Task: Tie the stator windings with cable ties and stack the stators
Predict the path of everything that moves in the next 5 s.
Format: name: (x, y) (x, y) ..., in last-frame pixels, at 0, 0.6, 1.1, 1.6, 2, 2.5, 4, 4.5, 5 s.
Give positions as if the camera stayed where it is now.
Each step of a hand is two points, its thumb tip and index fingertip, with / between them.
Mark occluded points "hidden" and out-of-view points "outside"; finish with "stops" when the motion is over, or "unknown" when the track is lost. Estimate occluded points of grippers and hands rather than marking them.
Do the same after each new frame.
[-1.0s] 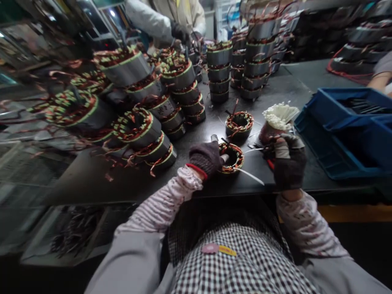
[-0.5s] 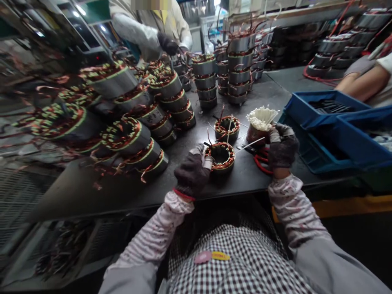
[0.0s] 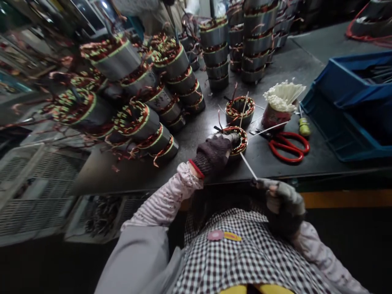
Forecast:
white cable tie: (244, 111) (238, 111) (233, 112) (234, 111) (233, 112) (233, 113) (230, 110) stops
white cable tie: (249, 167) (238, 168) (239, 169) (240, 166) (245, 165) hidden (242, 166) (238, 152) (235, 153)
left hand: (228, 147)/(233, 139) (229, 149)/(229, 136) (229, 151)/(227, 137) (229, 152)/(226, 137) (233, 168)/(239, 167) (230, 155)/(231, 146) (230, 148)/(229, 134) (230, 149)/(233, 131) (234, 149)/(239, 136)
right hand: (268, 187)/(263, 186) (251, 192)/(246, 184) (247, 189)/(241, 182) (249, 188)/(246, 183) (268, 157)/(268, 156) unknown

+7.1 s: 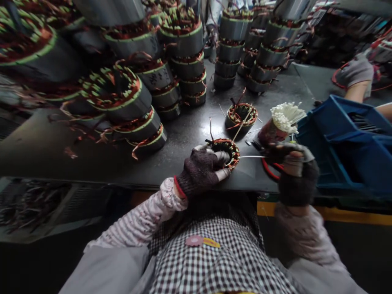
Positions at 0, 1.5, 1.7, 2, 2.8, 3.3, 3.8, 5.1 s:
copper-wound stator: (224, 154) (232, 159) (233, 159) (232, 158) (234, 124) (254, 99) (250, 99) (250, 99)
copper-wound stator: (118, 94) (118, 94) (118, 94) (118, 94) (118, 94) (118, 94) (122, 96) (225, 155)
red-handled scissors: (269, 163) (272, 175) (269, 178) (263, 182) (270, 156) (275, 163) stops
white cable tie: (243, 124) hidden (239, 158) hidden hidden hidden hidden hidden
left hand: (230, 168)/(229, 162) (226, 174)/(225, 153) (226, 174)/(225, 153) (225, 173)/(223, 154) (239, 135)/(237, 129) (256, 114)/(255, 102) (138, 115)/(122, 101) (215, 164)/(224, 164)
right hand: (290, 143)/(274, 145) (265, 182)/(265, 166) unknown

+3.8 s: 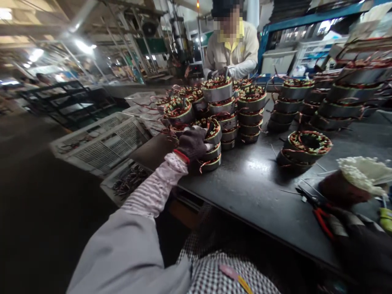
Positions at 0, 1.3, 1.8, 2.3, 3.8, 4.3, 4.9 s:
copper-wound stator: (206, 132) (274, 191) (273, 192) (272, 191) (271, 189) (274, 191) (274, 195)
white cable tie: hidden hidden hidden (284, 232) (294, 202) (302, 197) (310, 192)
left hand: (211, 144)/(205, 135) (262, 197)/(272, 200) (266, 202)/(270, 198) (271, 206)/(274, 192) (276, 205)/(279, 202) (279, 216)/(279, 204) (258, 196)/(266, 202)
right hand: (326, 220)/(320, 212) (370, 193)/(362, 195) outside/(371, 180) (297, 273)/(291, 266) (286, 211)/(282, 207) (299, 182)/(296, 183) (276, 196)/(275, 182)

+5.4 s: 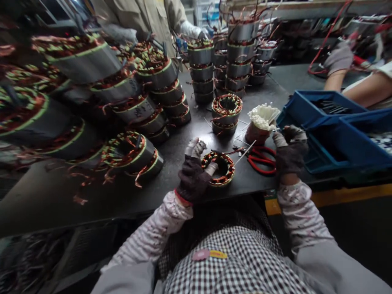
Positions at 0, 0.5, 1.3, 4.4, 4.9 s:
white cable tie: (245, 153) hidden hidden (231, 130) (231, 132)
white cable tie: hidden (265, 150) (239, 191) (230, 188) (230, 191)
left hand: (213, 165)/(209, 150) (209, 160)/(212, 153) (228, 177)/(225, 170) (219, 168)/(219, 157) (217, 171)/(220, 158)
right hand: (272, 132)/(278, 132) (287, 179)/(278, 177) (250, 212)/(246, 208) (237, 210)/(233, 204) (237, 221)/(235, 210)

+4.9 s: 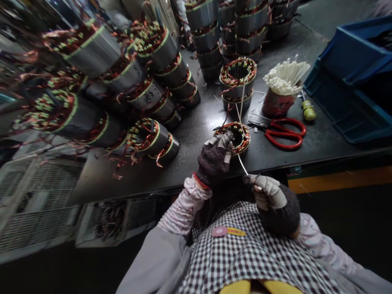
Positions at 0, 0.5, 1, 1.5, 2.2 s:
white cable tie: (243, 165) (245, 167) (244, 167) (250, 179) (240, 154)
left hand: (229, 147)/(231, 134) (229, 151)/(229, 137) (229, 153)/(230, 142) stops
right hand: (251, 193)/(247, 182) (252, 193)/(248, 183) (256, 189)/(254, 180) (239, 160)/(234, 153) (238, 154)/(238, 155)

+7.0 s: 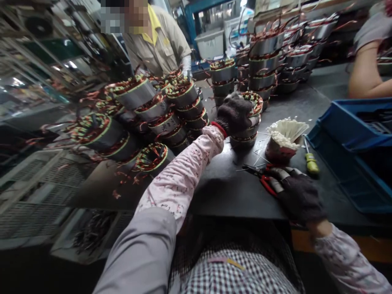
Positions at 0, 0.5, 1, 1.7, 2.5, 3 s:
copper-wound stator: (154, 160) (154, 160) (176, 171) (228, 180) (230, 183) (233, 183)
right hand: (268, 177)/(265, 171) (272, 180)/(265, 173) (272, 177)/(270, 174) (234, 195)/(227, 185) (297, 147)/(298, 148) unknown

